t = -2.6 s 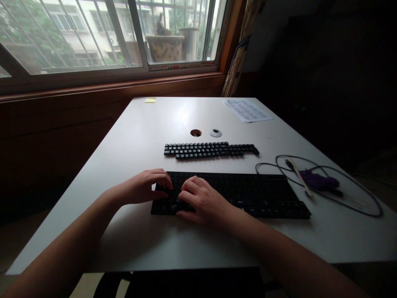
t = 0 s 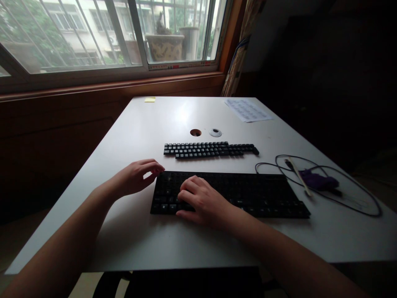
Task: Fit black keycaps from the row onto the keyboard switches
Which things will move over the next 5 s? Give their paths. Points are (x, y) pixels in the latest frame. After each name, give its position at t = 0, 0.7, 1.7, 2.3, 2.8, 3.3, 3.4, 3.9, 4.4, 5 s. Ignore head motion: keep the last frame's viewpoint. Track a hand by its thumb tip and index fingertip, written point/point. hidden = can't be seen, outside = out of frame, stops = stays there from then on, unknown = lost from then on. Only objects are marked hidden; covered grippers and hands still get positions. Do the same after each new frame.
right hand: (178, 214)/(180, 202) (178, 214)/(180, 202) (178, 214)/(179, 200) (175, 214)/(167, 190) stops

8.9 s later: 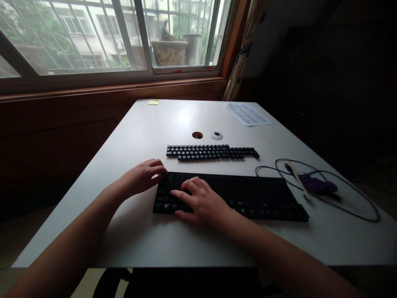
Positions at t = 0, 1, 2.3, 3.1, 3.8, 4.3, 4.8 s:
black keycap: (180, 158) (180, 158) (179, 160) (177, 160) (176, 187) stops
left hand: (163, 175)/(167, 176) (168, 167)/(173, 162) (175, 163)/(179, 159) (176, 162)/(177, 159) (174, 189)/(176, 185) (175, 193)/(177, 190) (176, 193)/(176, 190)
right hand: (177, 214)/(172, 192) (177, 213)/(170, 190) (177, 214)/(171, 193) (177, 214)/(173, 193) (189, 190)/(185, 182) (191, 187)/(187, 179) (191, 187)/(187, 179)

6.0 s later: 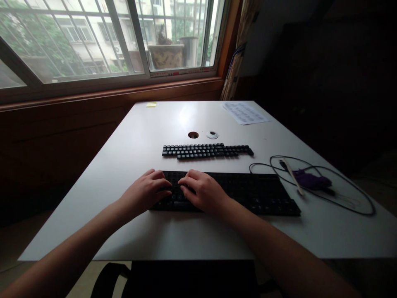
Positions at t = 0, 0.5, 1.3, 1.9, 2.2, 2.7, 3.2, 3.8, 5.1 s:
left hand: (169, 192)/(172, 188) (158, 171)/(159, 172) (159, 172)/(159, 173) (159, 173)/(159, 172) (158, 173)/(159, 172) (158, 174)/(159, 172) (158, 173)/(159, 172) (158, 173)/(159, 172) (179, 158)/(180, 158)
right hand: (182, 188)/(179, 185) (175, 213)/(170, 190) (177, 213)/(171, 190) (176, 212)/(169, 185) (176, 210)/(171, 192) (175, 209)/(170, 192) (175, 205)/(171, 190) (173, 208)/(169, 191) (184, 203)/(182, 201)

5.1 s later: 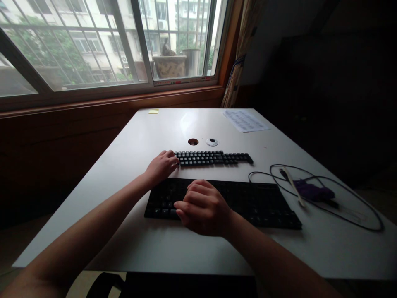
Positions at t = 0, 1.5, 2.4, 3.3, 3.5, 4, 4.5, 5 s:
black keycap: (177, 163) (174, 195) (173, 198) (174, 197) (173, 197) (174, 198) (175, 199) (170, 204)
left hand: (178, 165)/(179, 165) (173, 196)/(174, 194) (172, 199)/(173, 201) (175, 198)/(173, 202) (175, 197)/(173, 201) (173, 198)/(169, 204) (174, 199)/(174, 203) (156, 178)/(158, 178)
right hand: (179, 212)/(177, 210) (188, 197)/(186, 201) (187, 197)/(186, 202) (186, 198)/(186, 203) (186, 198)/(186, 202) (186, 198)/(186, 203) (185, 197)/(186, 202) (181, 191)/(177, 182)

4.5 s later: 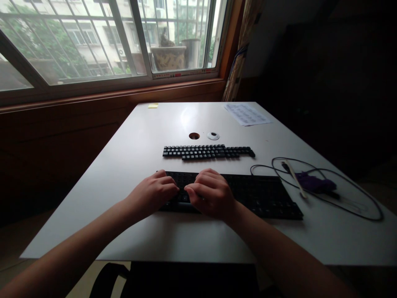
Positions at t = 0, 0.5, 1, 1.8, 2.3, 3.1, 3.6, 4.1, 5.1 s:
left hand: (177, 192)/(176, 196) (158, 171)/(160, 172) (158, 174)/(160, 172) stops
right hand: (188, 189)/(189, 194) (184, 184)/(179, 176) (183, 196)/(172, 190) (180, 198)/(176, 198) (181, 197)/(169, 191) (182, 197)/(173, 194) (181, 197)/(168, 193) (184, 194)/(172, 192) (183, 197)/(175, 197)

